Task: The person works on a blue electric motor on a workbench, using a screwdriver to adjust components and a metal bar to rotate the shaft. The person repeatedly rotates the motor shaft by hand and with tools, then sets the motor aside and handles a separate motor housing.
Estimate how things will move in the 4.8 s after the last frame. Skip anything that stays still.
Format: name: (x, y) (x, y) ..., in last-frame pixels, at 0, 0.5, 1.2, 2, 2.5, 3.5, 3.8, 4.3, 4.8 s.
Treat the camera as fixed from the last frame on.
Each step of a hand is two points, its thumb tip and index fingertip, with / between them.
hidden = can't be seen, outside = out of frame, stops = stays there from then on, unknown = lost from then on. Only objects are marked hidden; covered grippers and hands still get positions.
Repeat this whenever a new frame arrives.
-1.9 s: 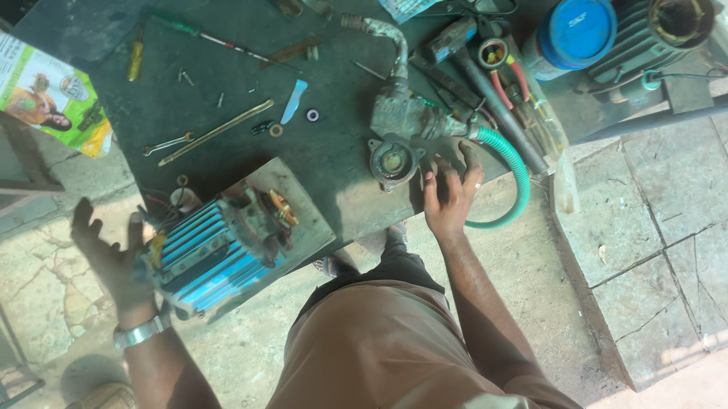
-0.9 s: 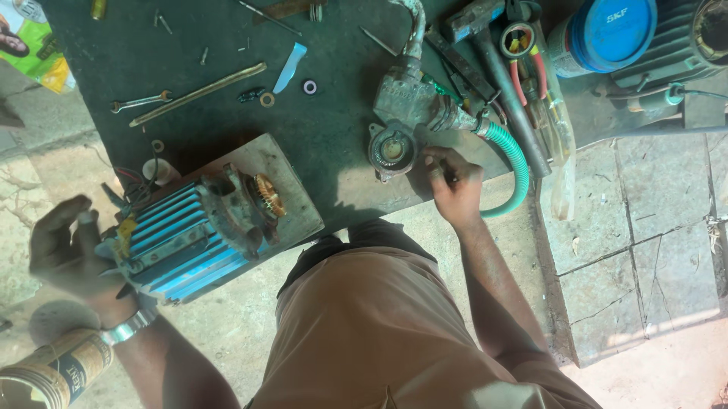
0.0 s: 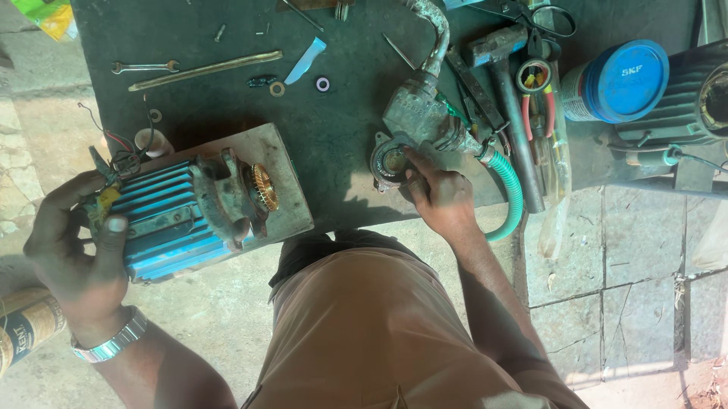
right hand: (411, 175)/(408, 149) (404, 174)/(404, 149) (385, 191)/(390, 159) (387, 204)/(384, 174) (403, 212)/(397, 182) (426, 192)/(434, 184) (426, 189)/(427, 182) (424, 183)/(439, 186) (426, 174)/(439, 178)

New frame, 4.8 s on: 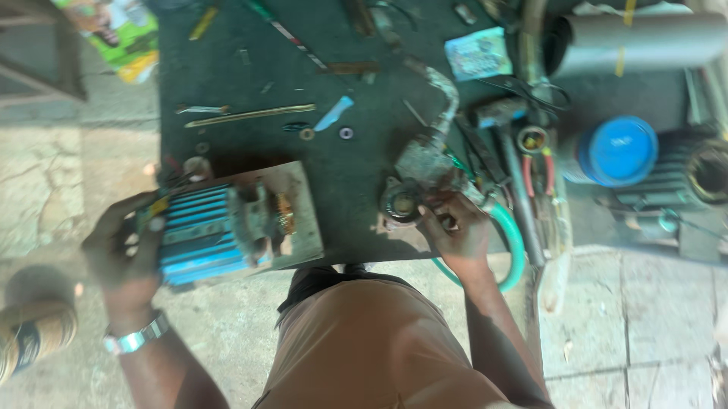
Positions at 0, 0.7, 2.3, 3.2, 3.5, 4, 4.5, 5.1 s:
metal pump housing with bent pipe and green hose: (423, 168) (423, 168) (423, 168) (431, 169) (418, 192) (387, 224) (379, 241) (390, 238)
left hand: (157, 220)/(150, 200) (158, 225)/(148, 201) (115, 193)/(110, 169) (134, 202)/(135, 165) (128, 208)/(130, 172) (142, 224)/(146, 197) (138, 238)/(148, 210) (149, 240)/(152, 218)
right hand: (426, 210)/(437, 214) (499, 185)/(503, 174) (492, 192)/(507, 162) (444, 198)/(463, 171) (426, 232)/(453, 197) (392, 276)/(428, 240) (382, 306)/(417, 262) (393, 303)/(418, 247)

